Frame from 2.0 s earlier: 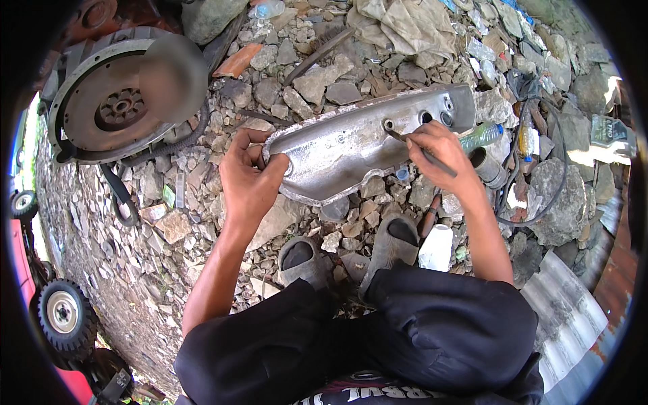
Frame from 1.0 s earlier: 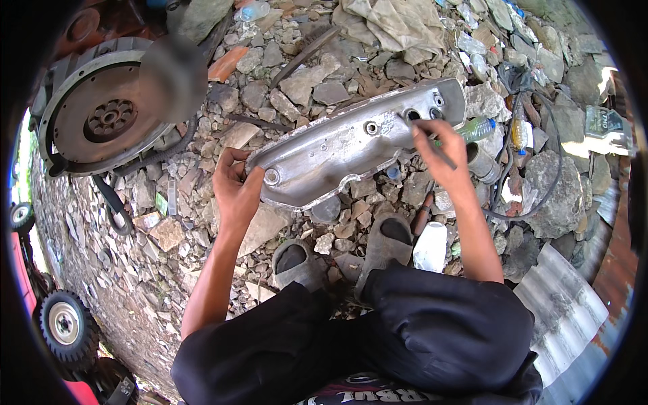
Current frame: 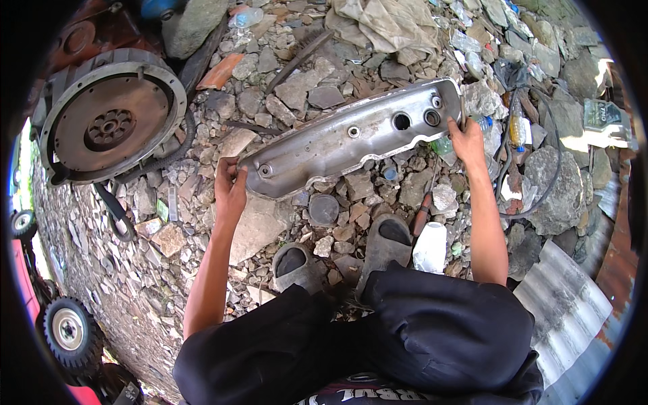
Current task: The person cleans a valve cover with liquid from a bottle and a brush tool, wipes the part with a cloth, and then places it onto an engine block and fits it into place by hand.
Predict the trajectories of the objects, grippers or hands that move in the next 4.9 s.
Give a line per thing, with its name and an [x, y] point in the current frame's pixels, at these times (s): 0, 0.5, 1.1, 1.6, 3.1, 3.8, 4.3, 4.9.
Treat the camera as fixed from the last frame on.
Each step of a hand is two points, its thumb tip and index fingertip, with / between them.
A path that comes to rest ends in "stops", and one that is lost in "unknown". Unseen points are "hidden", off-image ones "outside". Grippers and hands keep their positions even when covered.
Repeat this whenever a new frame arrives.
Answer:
silver metal valve cover: [346, 142] [310, 158] [314, 162] [317, 155] stops
thin dark brush tool: [441, 154] [429, 147] [419, 160] [476, 146] hidden hidden [429, 172] [470, 155]
clear plastic bottle with blue cap and green liquid: [449, 144] [449, 144] [449, 144] [456, 135] [391, 166] [386, 173] [394, 172] [455, 136]
left hand: [243, 169]/[238, 162] [196, 182]/[192, 177] [291, 180]/[273, 135] [323, 188]/[307, 124] [295, 142]/[298, 119] [294, 143]/[296, 120] [295, 144]/[295, 120] [319, 173]/[297, 115]
right hand: [447, 118]/[454, 129] [411, 145]/[413, 144] [407, 154]/[412, 160] [463, 133]/[473, 146] [404, 164]/[381, 161] [397, 170]/[376, 168] [408, 172]/[382, 167] [459, 144]/[469, 147]

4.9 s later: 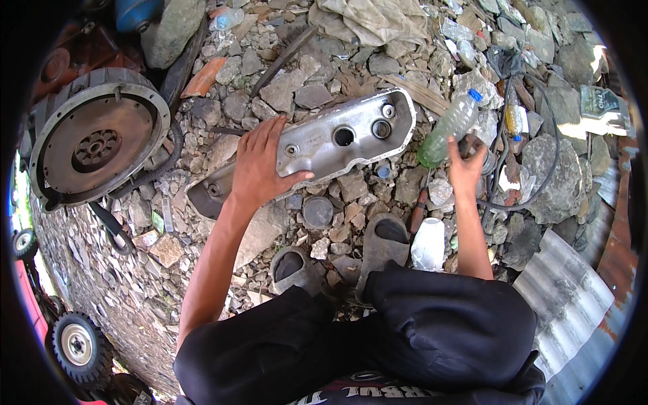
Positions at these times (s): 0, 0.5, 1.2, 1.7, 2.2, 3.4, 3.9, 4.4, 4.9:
thin dark brush tool: [466, 148] [438, 159] [408, 143] [394, 149] [406, 129] [407, 130] [461, 146] hidden hidden
clear plastic bottle with blue cap and green liquid: [450, 129] [430, 103] stops
dirty beige cloth: [370, 20] [370, 20] [370, 20] [370, 20] [370, 20] [370, 20] [370, 20] [370, 20] outside
left hand: [310, 176]/[283, 119] [324, 189]/[309, 119] [319, 187]/[309, 120] [318, 188]/[310, 120] [319, 187]/[310, 120] [319, 188]/[313, 121] [315, 174]/[296, 120] [210, 166]/[195, 149] [190, 193]/[199, 191]
right hand: [454, 137]/[465, 139] [428, 139]/[426, 137] [400, 133]/[403, 128] [392, 137]/[398, 135] [396, 121]/[398, 117] [398, 122]/[402, 121] [464, 126]/[458, 137] [413, 87]/[427, 98] [384, 4]/outside

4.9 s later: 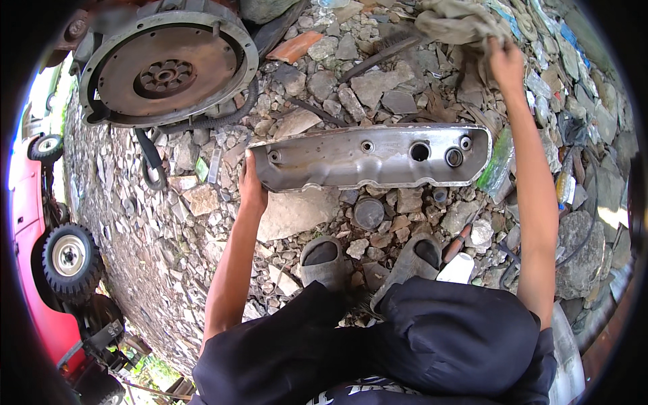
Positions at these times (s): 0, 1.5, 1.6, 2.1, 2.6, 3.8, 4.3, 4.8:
silver metal valve cover: [369, 158] [473, 155] [476, 157] [310, 146] [274, 184] [385, 148] [361, 151] [389, 157]
dirty beige cloth: [464, 24] [355, 129] [359, 136] [408, 131] [375, 138] [473, 156] [464, 152] [470, 159]
left hand: [249, 152]/[256, 153] [235, 127]/[248, 114] [232, 127]/[250, 117] [236, 113]/[256, 109] [239, 111]/[256, 107] [245, 101]/[259, 96] [250, 110]/[261, 99] [252, 112]/[269, 107]
right hand: [489, 41]/[493, 35] [261, 187]/[265, 161] [265, 192]/[267, 167] [370, 176]/[374, 165] [271, 167]/[256, 142] [443, 152]/[443, 153] [401, 159]/[394, 165] [440, 183]/[438, 171]

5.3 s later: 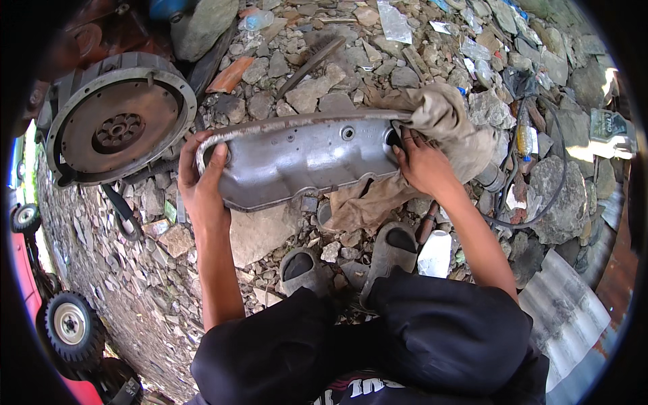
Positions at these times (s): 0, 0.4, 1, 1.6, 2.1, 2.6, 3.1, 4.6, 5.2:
silver metal valve cover: [334, 155] [332, 161] [332, 150] [324, 148] [325, 149] [327, 153] [319, 164] [292, 170] hidden
clear plastic bottle with blue cap and green liquid: [463, 94] [463, 94] [463, 94] [455, 125] [481, 144] [464, 139] stops
dirty beige cloth: [443, 137] [442, 137] [541, 251] [455, 230] stops
left hand: [218, 147]/[207, 134] [222, 161]/[211, 138] [216, 161]/[208, 136] [213, 176]/[198, 160] [212, 180]/[212, 175] [214, 185]/[206, 171] [210, 207]/[204, 177] [174, 254]/[173, 226] unknown
right hand: [399, 151]/[407, 127] [416, 157]/[412, 150] [606, 266]/[602, 242] [437, 134]/[456, 132] [454, 141]/[481, 137] [436, 136]/[426, 147] [434, 131]/[424, 138] [445, 79]/[427, 79] unknown

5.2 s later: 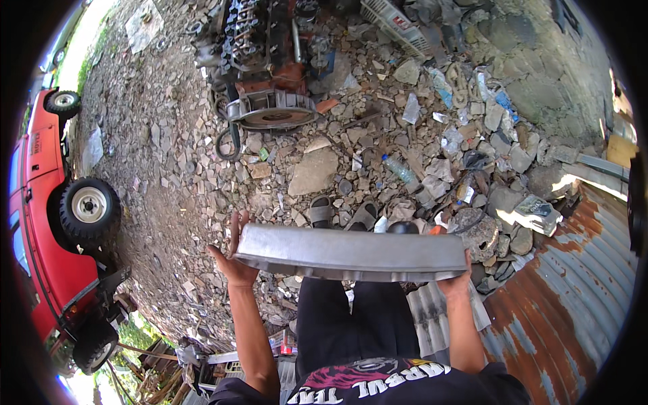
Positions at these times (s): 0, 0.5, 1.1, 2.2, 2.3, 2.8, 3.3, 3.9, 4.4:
silver metal valve cover: [351, 253] [381, 310] [405, 298] [299, 27] [285, 22] [295, 22] [326, 9] outside outside
left hand: [207, 248]/[238, 216] [222, 308]/[245, 270] [162, 298]/[196, 262] [120, 138]/[149, 94] [116, 134]/[143, 92] [169, 119]/[192, 105] [236, 168]/[261, 135] [291, 125]/[298, 108] [245, 115]/[251, 106]
right hand: [469, 247]/[448, 238] [514, 289]/[486, 269] [569, 253]/[550, 223] outside outside outside outside outside outside

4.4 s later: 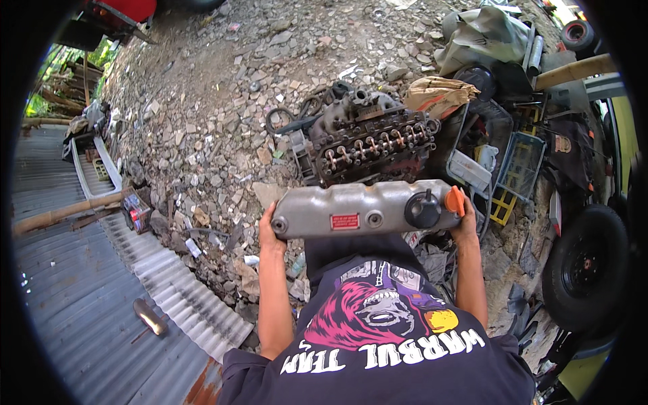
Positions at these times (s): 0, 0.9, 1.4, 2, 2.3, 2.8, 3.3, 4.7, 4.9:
silver metal valve cover: [368, 210] [406, 198] [388, 155] [379, 149] [381, 145] [376, 148] stops
left hand: [271, 204]/[282, 199] [321, 225]/[325, 217] [307, 170]/[315, 165] [307, 162]/[312, 155] [314, 157]/[310, 156] [316, 162]/[306, 167] [300, 171]/[308, 163] [307, 170]/[311, 165] [313, 166]/[314, 167]
right hand: [466, 193]/[452, 188] [472, 149]/[457, 151] [449, 132]/[436, 134] [438, 127]/[428, 128] [433, 124]/[425, 125] [430, 127]/[423, 131] [428, 125]/[421, 125] [418, 122]/[421, 120] [424, 128]/[433, 121]

